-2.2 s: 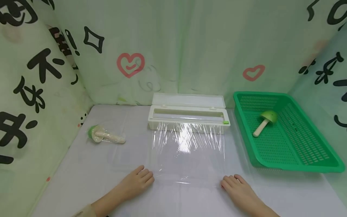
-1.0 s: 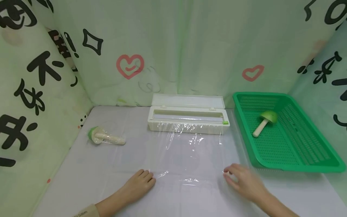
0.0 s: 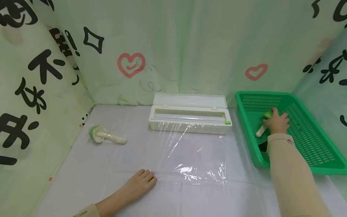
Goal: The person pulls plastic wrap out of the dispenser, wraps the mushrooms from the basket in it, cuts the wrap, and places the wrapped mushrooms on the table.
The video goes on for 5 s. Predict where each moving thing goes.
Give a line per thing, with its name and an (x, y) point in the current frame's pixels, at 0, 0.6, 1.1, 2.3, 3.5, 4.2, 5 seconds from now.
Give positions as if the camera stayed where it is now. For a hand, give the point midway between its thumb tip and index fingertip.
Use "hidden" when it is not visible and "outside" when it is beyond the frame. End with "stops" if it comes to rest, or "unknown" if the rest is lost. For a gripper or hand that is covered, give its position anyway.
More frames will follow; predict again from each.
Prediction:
green-capped toy mushroom: (265, 124) (265, 124) (277, 107) (174, 165) (181, 167) stops
left hand: (158, 178) (158, 178) (158, 178) (159, 178) (158, 178) (158, 178) (158, 171)
right hand: (271, 113) (272, 112) (276, 93) (173, 168) (192, 163) (218, 182) (219, 174)

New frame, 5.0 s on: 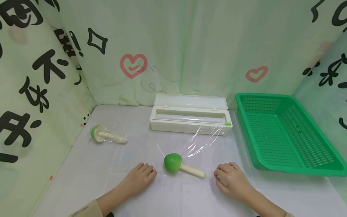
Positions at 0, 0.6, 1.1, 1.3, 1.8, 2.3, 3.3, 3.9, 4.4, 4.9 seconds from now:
green-capped toy mushroom: (181, 166) (183, 156) (184, 151) (185, 150) (185, 147) (185, 147) (184, 145) (186, 144) (186, 144) (187, 141)
clear plastic wrap sheet: (189, 151) (190, 147) (190, 145) (190, 144) (190, 143) (190, 141) (191, 139) (192, 139) (192, 139) (192, 136)
left hand: (159, 170) (161, 152) (166, 143) (167, 140) (169, 138) (172, 139) (180, 142) (183, 141) (184, 141) (184, 139)
right hand: (220, 175) (221, 161) (221, 155) (221, 153) (218, 151) (213, 147) (198, 151) (203, 151) (206, 149) (207, 145)

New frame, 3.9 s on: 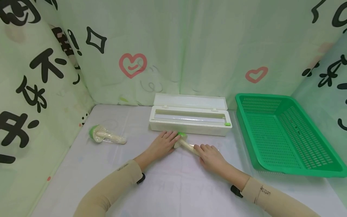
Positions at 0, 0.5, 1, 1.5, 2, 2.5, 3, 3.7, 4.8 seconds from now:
green-capped toy mushroom: (185, 144) (186, 144) (186, 141) (187, 139) (188, 135) (190, 123) (189, 110) (190, 98) (190, 87)
clear plastic wrap sheet: (191, 139) (192, 139) (192, 137) (192, 134) (193, 132) (193, 122) (193, 111) (195, 103) (195, 94)
left hand: (182, 142) (184, 142) (184, 139) (183, 140) (184, 134) (185, 123) (185, 111) (186, 101) (186, 91)
right hand: (203, 152) (205, 150) (206, 145) (207, 142) (208, 137) (210, 124) (212, 107) (214, 96) (217, 85)

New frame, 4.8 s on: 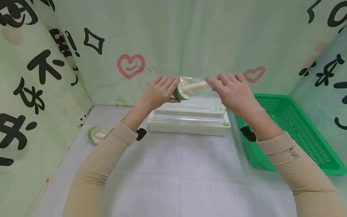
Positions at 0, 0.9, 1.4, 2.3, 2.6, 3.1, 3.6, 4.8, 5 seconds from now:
green-capped toy mushroom: (188, 87) (191, 84) (193, 95) (187, 160) (187, 165) (187, 164) (187, 162) (186, 156) (187, 155)
clear plastic wrap sheet: (193, 95) (195, 92) (196, 100) (190, 149) (189, 149) (189, 150) (190, 149) (190, 143) (190, 142)
left hand: (184, 91) (187, 88) (187, 97) (182, 158) (182, 163) (183, 162) (184, 159) (187, 153) (188, 155)
right hand: (215, 85) (219, 81) (221, 94) (210, 161) (206, 167) (205, 166) (204, 165) (197, 156) (197, 155)

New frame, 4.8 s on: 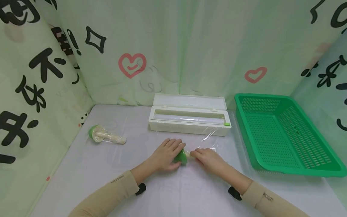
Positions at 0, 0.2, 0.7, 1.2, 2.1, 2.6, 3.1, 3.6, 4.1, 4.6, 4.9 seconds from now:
green-capped toy mushroom: (187, 156) (187, 155) (188, 150) (188, 147) (188, 146) (190, 145) (190, 142) (191, 142) (192, 145) stops
clear plastic wrap sheet: (191, 143) (191, 142) (191, 140) (192, 138) (192, 138) (193, 138) (193, 138) (194, 137) (194, 140) (199, 144) (199, 144)
left hand: (187, 152) (189, 155) (189, 149) (190, 145) (187, 146) (188, 144) (189, 140) (188, 139) (189, 142) (198, 137) (208, 126)
right hand: (198, 156) (198, 154) (198, 149) (198, 147) (206, 154) (207, 147) (207, 144) (208, 145) (218, 130) (227, 125) (228, 124)

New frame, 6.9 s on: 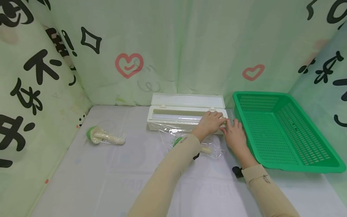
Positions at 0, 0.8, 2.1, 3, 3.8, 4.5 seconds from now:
clear plastic wrap sheet: (175, 137) (175, 137) (175, 137) (175, 137) (192, 142) (192, 146)
small green slide cutter: (224, 122) hidden hidden hidden hidden (151, 119)
left hand: (228, 123) (222, 121) (170, 119) (159, 117) (161, 120) (158, 127)
right hand: (228, 124) (228, 126) (227, 126) (228, 126) (224, 123) (228, 133)

